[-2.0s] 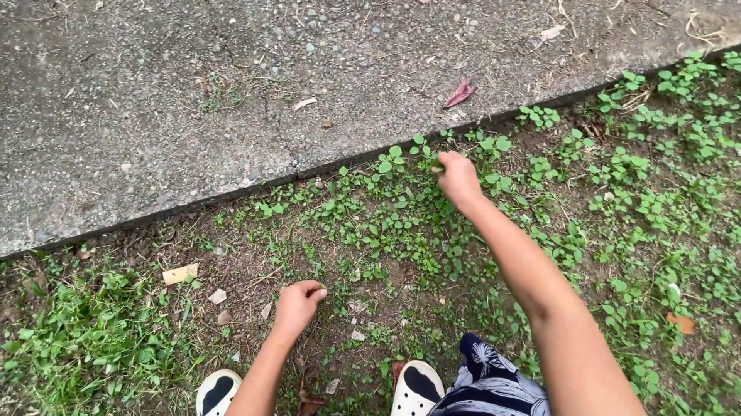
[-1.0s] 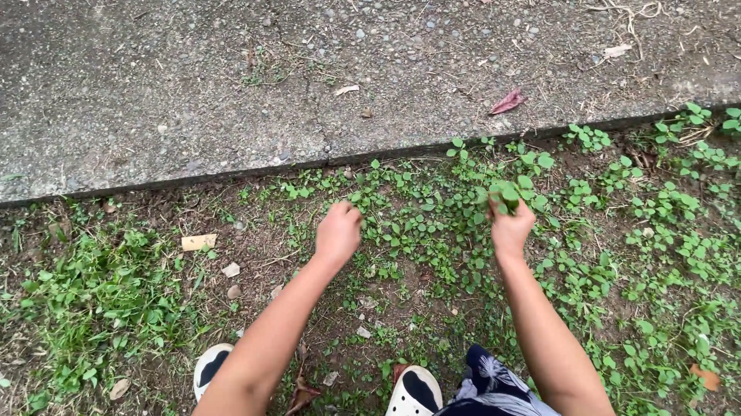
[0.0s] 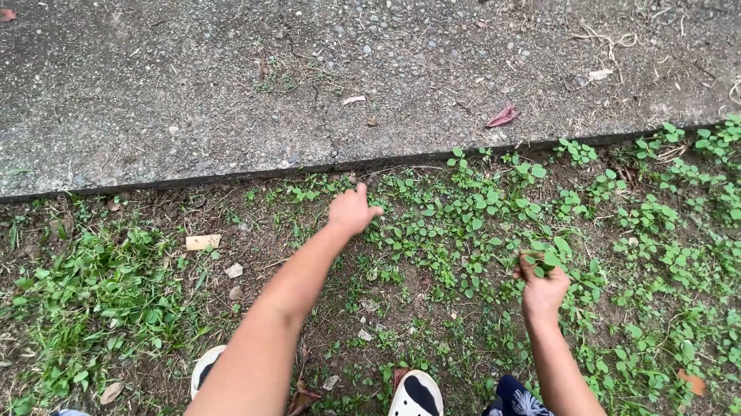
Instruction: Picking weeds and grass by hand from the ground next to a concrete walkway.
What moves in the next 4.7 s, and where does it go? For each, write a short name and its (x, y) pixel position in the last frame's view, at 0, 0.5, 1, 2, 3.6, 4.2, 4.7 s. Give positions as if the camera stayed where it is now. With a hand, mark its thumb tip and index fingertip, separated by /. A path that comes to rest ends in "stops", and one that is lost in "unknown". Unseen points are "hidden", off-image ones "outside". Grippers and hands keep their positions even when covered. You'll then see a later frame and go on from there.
clump of broad-leaved weeds: (550, 255) (546, 264) (534, 265) hidden hidden hidden hidden
small bunch of thin weed sprigs: hidden hidden hidden hidden hidden (447, 238) (432, 236)
left hand: (387, 208)/(364, 198) (341, 183)/(337, 188) (309, 207)/(309, 212) (303, 275)/(304, 288) (155, 291)/(110, 264) (444, 242)/(431, 215) (425, 238)/(433, 229)
right hand: (523, 257)/(523, 254) (523, 270)/(523, 267) (513, 267)/(512, 266) (405, 246)/(402, 243) (463, 212)/(459, 219) (446, 240)/(451, 227) (460, 294)/(450, 271)

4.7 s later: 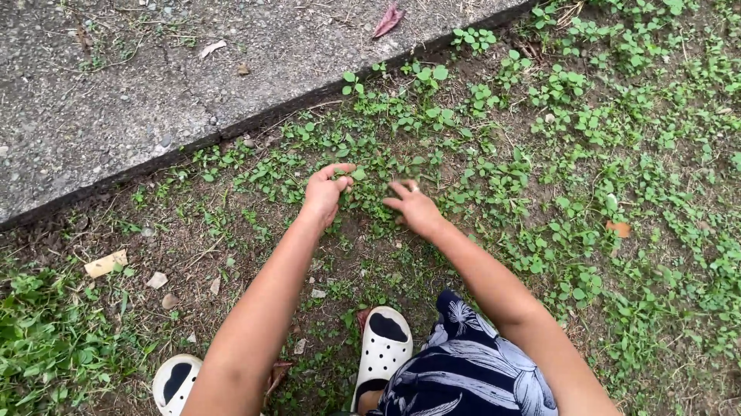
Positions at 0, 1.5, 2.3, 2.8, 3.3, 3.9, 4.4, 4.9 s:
small bunch of thin weed sprigs: (351, 174) (305, 218) hidden hidden hidden hidden hidden hidden
left hand: (344, 179)/(350, 167) (297, 220)/(302, 209) (334, 237)/(323, 210) (297, 215)/(293, 223) (322, 208)/(321, 212) (265, 212)/(266, 216) (296, 203)/(299, 197) (279, 180)/(287, 174)
right hand: (401, 223)/(384, 203) (404, 202)/(404, 178) (376, 225)/(369, 200) (393, 210)/(386, 213) (395, 193)/(388, 195) (365, 153)/(365, 152) (356, 129)/(346, 133) (367, 117)/(353, 117)

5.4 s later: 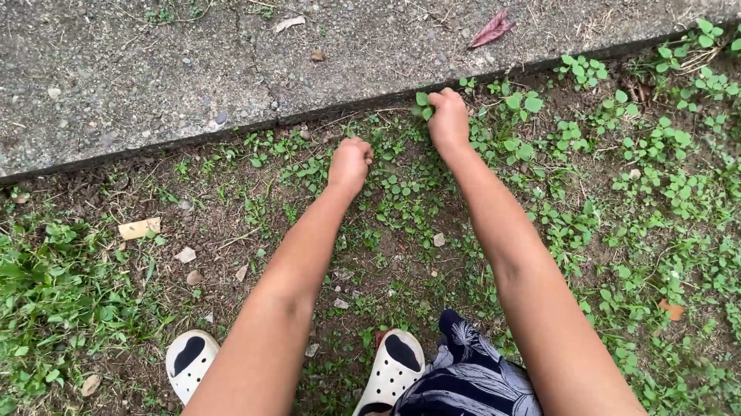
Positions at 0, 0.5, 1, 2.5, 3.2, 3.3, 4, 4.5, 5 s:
small bunch of thin weed sprigs: hidden hidden (321, 194) (310, 261) hidden hidden hidden hidden (162, 269)
small bunch of round-leaved weeds: (425, 106) (389, 168) (400, 184) (440, 134) (407, 216) (431, 199) (421, 215) (450, 203) (279, 179)
left hand: (370, 158)/(369, 162) (359, 187)/(359, 173) (326, 201)/(323, 186) (322, 262)/(322, 259) (321, 239)/(321, 243) (304, 223)/(307, 228) (335, 204)/(337, 203) (333, 232)/(331, 231) (181, 282)/(175, 273)
right hand: (425, 110)/(427, 104) (389, 172)/(386, 170) (405, 191)/(398, 184) (442, 134)/(437, 129) (417, 217)/(404, 215) (423, 198)/(419, 198) (418, 225)/(418, 213) (440, 205)/(438, 204) (271, 195)/(274, 187)

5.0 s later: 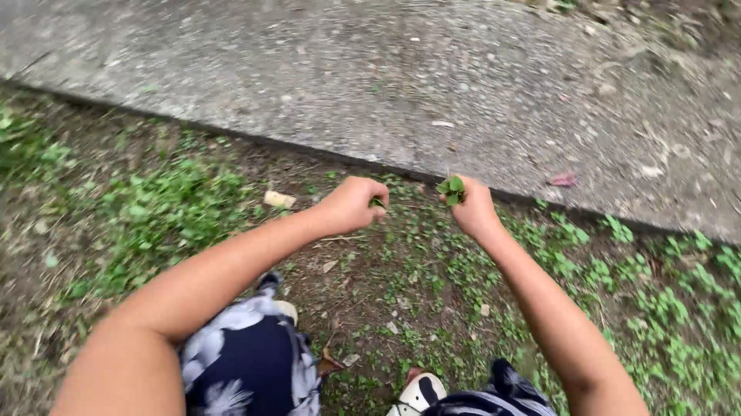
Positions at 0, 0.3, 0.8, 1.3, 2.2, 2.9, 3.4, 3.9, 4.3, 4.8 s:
small bunch of thin weed sprigs: (377, 203) (242, 223) hidden hidden hidden hidden hidden hidden hidden hidden
small bunch of round-leaved weeds: (452, 190) (327, 189) hidden hidden hidden hidden hidden hidden hidden hidden
left hand: (384, 215)/(382, 210) (259, 228)/(257, 222) (180, 180)/(192, 164) (382, 197)/(408, 184) (548, 241)/(562, 227) (584, 258)/(583, 254) (635, 245)/(627, 245) (613, 251)/(601, 248) (563, 247)/(555, 244) (572, 243)/(561, 245)
right hand: (441, 196)/(444, 193) (336, 209)/(320, 191) (238, 183)/(236, 176) (472, 196)/(475, 164) (560, 331)/(575, 312) (528, 328)/(528, 326) (572, 259)/(568, 248) (554, 256)/(556, 265) (586, 256)/(582, 258) (565, 257)/(561, 264)

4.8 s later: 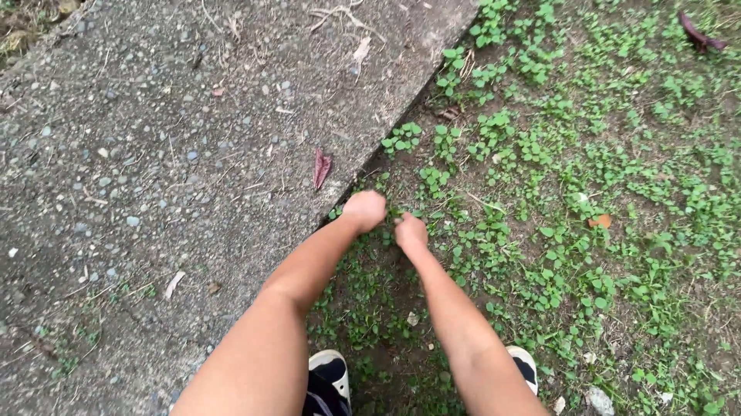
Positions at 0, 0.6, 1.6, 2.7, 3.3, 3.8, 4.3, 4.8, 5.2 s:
left hand: (381, 211)/(378, 218) (371, 253)/(363, 232) (393, 226)/(395, 229) (449, 213)/(446, 215) (434, 202)/(431, 202) (452, 212)/(449, 208) (437, 212)/(435, 212) (442, 273)/(439, 270) (429, 258)/(426, 255)
right hand: (392, 224)/(398, 225) (367, 251)/(379, 231) (438, 252)/(436, 251) (455, 288)/(454, 286) (472, 271)/(465, 264) (459, 293)/(455, 287) (449, 318)/(442, 307) (487, 263)/(502, 250) (526, 240)/(529, 232)

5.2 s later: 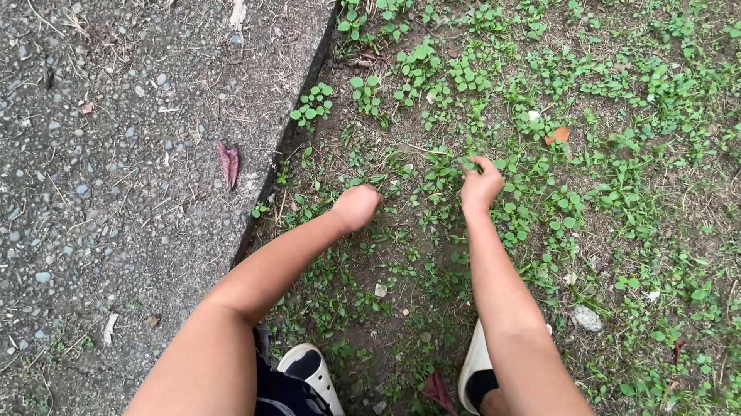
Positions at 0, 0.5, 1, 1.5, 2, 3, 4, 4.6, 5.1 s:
bunch of leafy weeds and grass: (470, 165) (459, 151) (456, 167) (431, 211) (425, 211) (364, 187) (360, 94) (368, 86) (332, 92)
left hand: (375, 214)/(372, 212) (366, 209)/(362, 208) (370, 193)/(368, 196) (397, 172)/(397, 174) (382, 169)/(391, 168) (354, 125)/(354, 127) (335, 206)/(340, 200) stops
right hand: (468, 169)/(467, 160) (449, 159)/(456, 154) (457, 176)/(448, 166) (440, 216)/(431, 206) (430, 211)/(424, 206) (378, 197)/(372, 185) (369, 103)/(359, 100) (365, 97)/(363, 88) (330, 97)/(327, 89)

